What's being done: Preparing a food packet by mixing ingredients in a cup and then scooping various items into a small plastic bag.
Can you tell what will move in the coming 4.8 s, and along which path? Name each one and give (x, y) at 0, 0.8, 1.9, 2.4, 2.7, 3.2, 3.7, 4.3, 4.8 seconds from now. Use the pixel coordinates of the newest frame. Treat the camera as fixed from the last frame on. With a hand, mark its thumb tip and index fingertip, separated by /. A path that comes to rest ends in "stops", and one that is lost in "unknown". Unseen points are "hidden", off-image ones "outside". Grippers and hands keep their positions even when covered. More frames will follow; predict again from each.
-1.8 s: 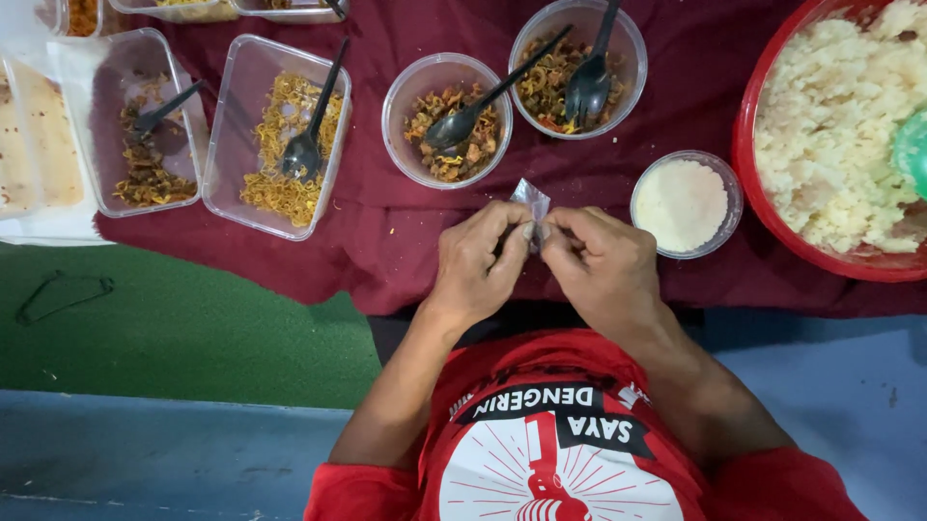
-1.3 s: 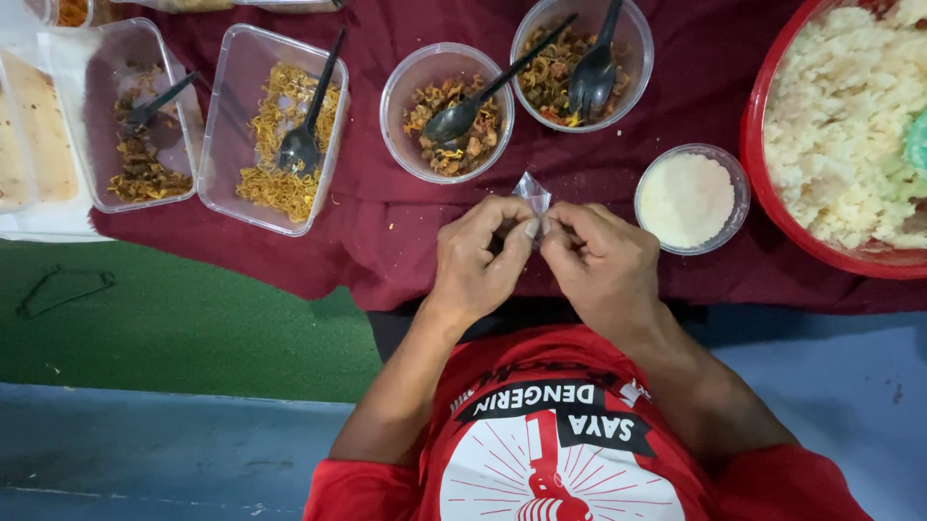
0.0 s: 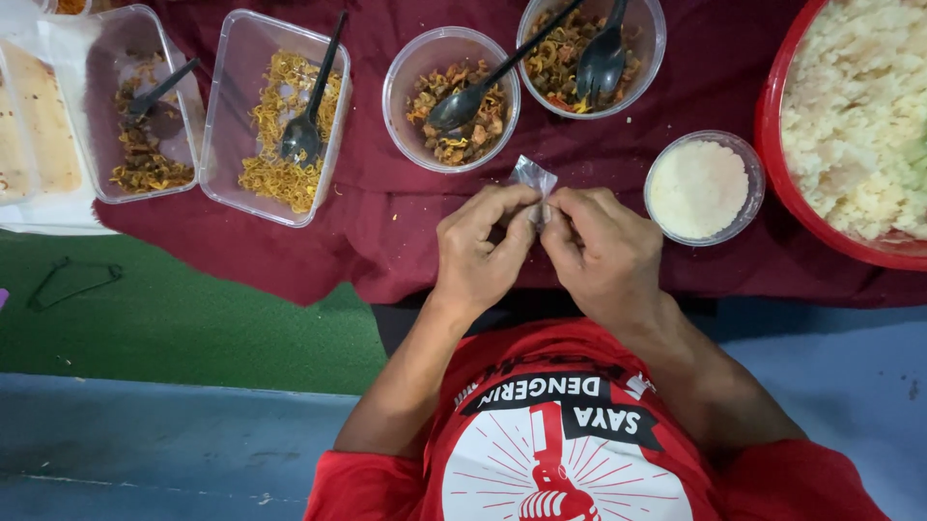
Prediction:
right hand: (557, 203)/(553, 204) (566, 197)/(559, 198) (560, 207)/(555, 207) (553, 215)/(543, 220) (561, 201)/(551, 199) (557, 202)/(552, 203) (557, 209)/(553, 209) (557, 218)/(546, 223) (574, 198)/(567, 194)

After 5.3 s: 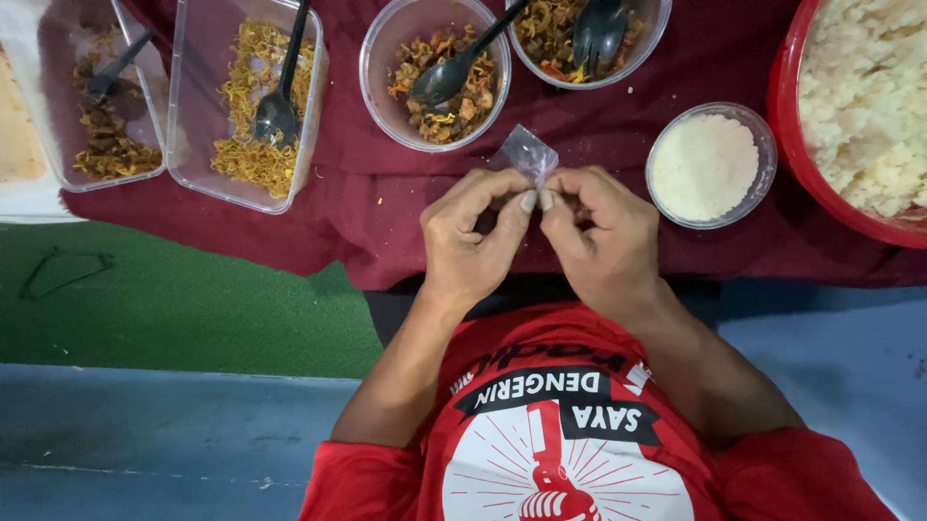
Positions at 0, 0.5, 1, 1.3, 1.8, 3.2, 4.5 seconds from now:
small clear plastic zip bag: (529, 156) (530, 157) (540, 153) (540, 155) (537, 148) stops
right hand: (557, 191)/(547, 192) (556, 191)/(546, 192) (556, 188)/(551, 189) (553, 189)/(546, 192) (554, 182)/(546, 183) (552, 177)/(545, 165) (551, 173)/(545, 173)

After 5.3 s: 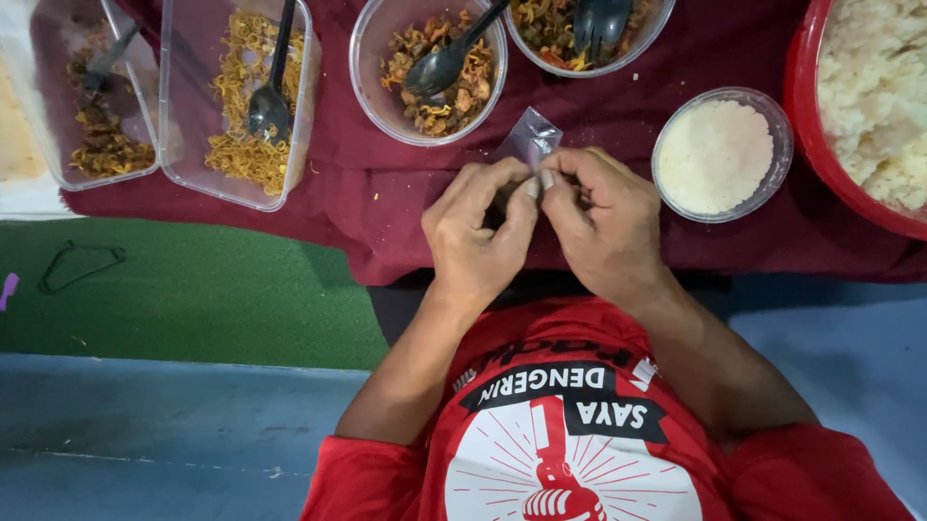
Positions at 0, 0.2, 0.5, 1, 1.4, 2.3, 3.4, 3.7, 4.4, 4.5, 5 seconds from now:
small clear plastic zip bag: (532, 139) (534, 137) (536, 138) (537, 145) (529, 140) (531, 150) (519, 133) (519, 127) (533, 130) (524, 125) (509, 142)
left hand: (526, 176)/(532, 170) (527, 176)/(533, 173) (525, 178)/(534, 174) (513, 174)/(524, 175) (514, 183)/(528, 179) (512, 181)/(520, 185) (517, 172)/(525, 166) (509, 172)/(520, 164) (502, 167)/(518, 159) (499, 170)/(515, 165) (516, 199)/(526, 190)
right hand: (555, 172)/(544, 170) (557, 169)/(546, 167) (552, 167)/(545, 168) (549, 171)/(542, 172) (542, 174)/(539, 167) (556, 170)/(547, 174) (549, 174)/(544, 174) (530, 176)/(535, 173) (554, 168)/(554, 183) (551, 171)/(551, 176) (544, 168)/(541, 150)

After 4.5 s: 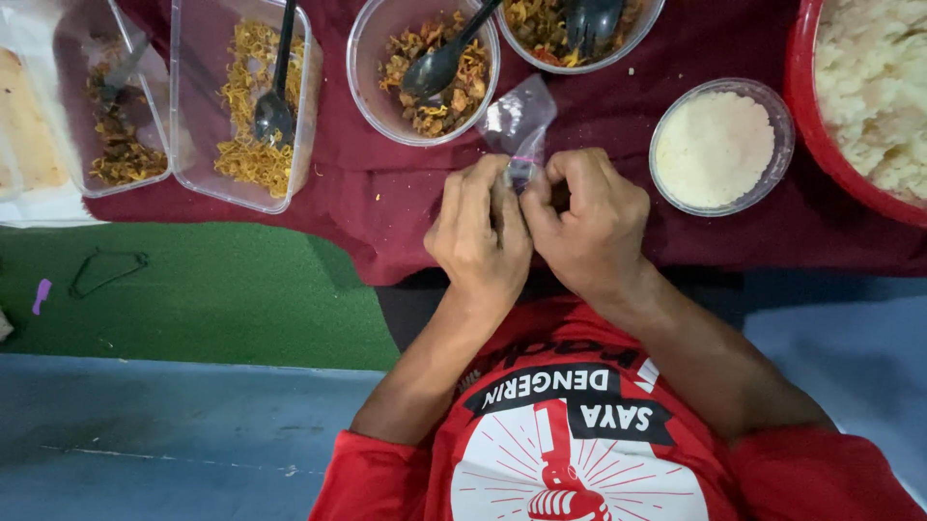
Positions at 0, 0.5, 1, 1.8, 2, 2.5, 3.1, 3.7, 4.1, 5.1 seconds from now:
small clear plastic zip bag: (519, 124) (503, 141) (502, 193) (513, 231) (524, 239) (548, 203) (575, 191) (547, 186) (548, 182) (553, 191)
left hand: (493, 169)/(509, 164) (510, 198)/(520, 188) (469, 201)/(439, 173) (536, 240)/(510, 175) (534, 223)/(528, 180) (544, 174)/(525, 185) (578, 192)/(558, 190) (587, 197)/(556, 195) (589, 187)/(585, 160) (607, 222)/(591, 154)
right hand: (548, 169)/(547, 174) (541, 166)/(536, 148) (533, 191)/(519, 178) (519, 223)/(516, 220) (512, 234)/(533, 234) (553, 198)/(585, 204) (578, 183)/(576, 160) (542, 207)/(537, 189) (549, 189)/(550, 173) (540, 223)/(568, 168)

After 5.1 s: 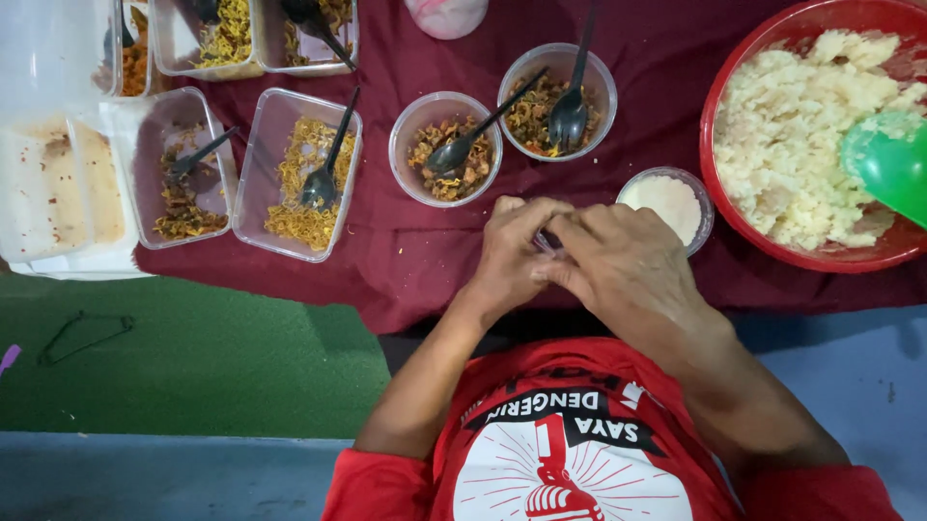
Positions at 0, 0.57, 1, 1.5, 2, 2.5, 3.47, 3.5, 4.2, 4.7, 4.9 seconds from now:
black plastic spork: (575, 88) (575, 88) (575, 88) (575, 88) (575, 88) (574, 89) (583, 71) (583, 73) (580, 105) stops
left hand: (590, 265)/(574, 215) (579, 253)/(574, 225) (588, 251)/(569, 230) (584, 244)/(564, 236) stops
right hand: (539, 265)/(558, 225) (538, 261)/(546, 240) (615, 169)/(626, 153) (585, 15)/(620, 11) (555, 25)/outside (562, 30)/outside (600, 13)/(611, 19) (603, 17)/(615, 21) (588, 65)/(586, 82) (577, 67)/(582, 85) (580, 67)/(577, 81)

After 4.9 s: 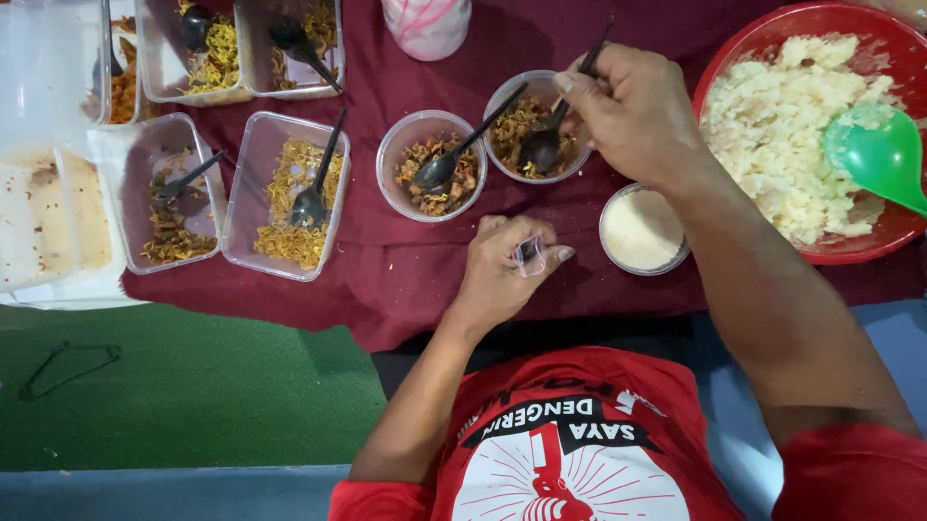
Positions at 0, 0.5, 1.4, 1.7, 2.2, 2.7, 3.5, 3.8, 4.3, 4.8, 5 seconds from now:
small clear plastic zip bag: (530, 256) (531, 256) (528, 257) (519, 251) (518, 250) stops
black plastic spork: (558, 117) (558, 119) (583, 101) (598, 100) (601, 113) (590, 187) (558, 209) (548, 236) (550, 245) (534, 253) (530, 252)
left hand: (568, 252)/(551, 249) (569, 251)/(552, 252) (568, 249)/(548, 252) (565, 245)/(538, 246) (564, 244)/(538, 244) (541, 233)/(529, 237) (561, 240)/(530, 223) (553, 232)/(534, 229) (551, 246)/(532, 228) (562, 252)/(527, 234) (557, 240)/(525, 233)
right hand: (559, 80)/(557, 93) (563, 78)/(561, 99) (601, 46)/(606, 60) (621, 39)/(622, 58) (627, 50)/(629, 62) (615, 128)/(619, 130) (564, 185)/(577, 188) (530, 234)/(550, 225) (545, 240)/(565, 236) (515, 256)/(529, 241) (513, 249)/(526, 252)

